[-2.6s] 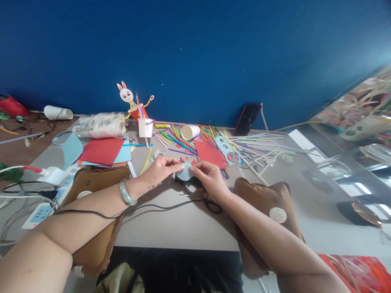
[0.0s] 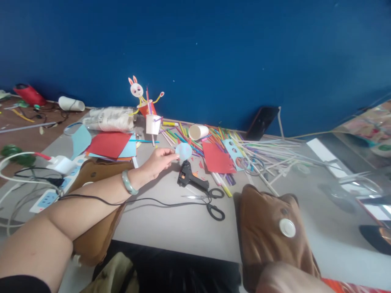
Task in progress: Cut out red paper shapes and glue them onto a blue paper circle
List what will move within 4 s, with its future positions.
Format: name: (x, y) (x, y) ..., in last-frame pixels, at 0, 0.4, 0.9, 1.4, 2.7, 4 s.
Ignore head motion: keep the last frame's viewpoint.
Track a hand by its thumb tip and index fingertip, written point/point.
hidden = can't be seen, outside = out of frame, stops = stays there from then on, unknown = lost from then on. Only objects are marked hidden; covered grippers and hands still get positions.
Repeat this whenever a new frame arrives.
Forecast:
light blue paper circle: (184, 151) (185, 153) (183, 151) (181, 146) (176, 156) (171, 161)
red paper sheet: (218, 158) (218, 158) (218, 158) (218, 158) (223, 152) (277, 181)
left hand: (182, 156)/(178, 159) (184, 157)/(178, 161) (181, 155)/(178, 159) (180, 151)/(174, 154) (170, 157)/(168, 161) (165, 161)/(162, 161)

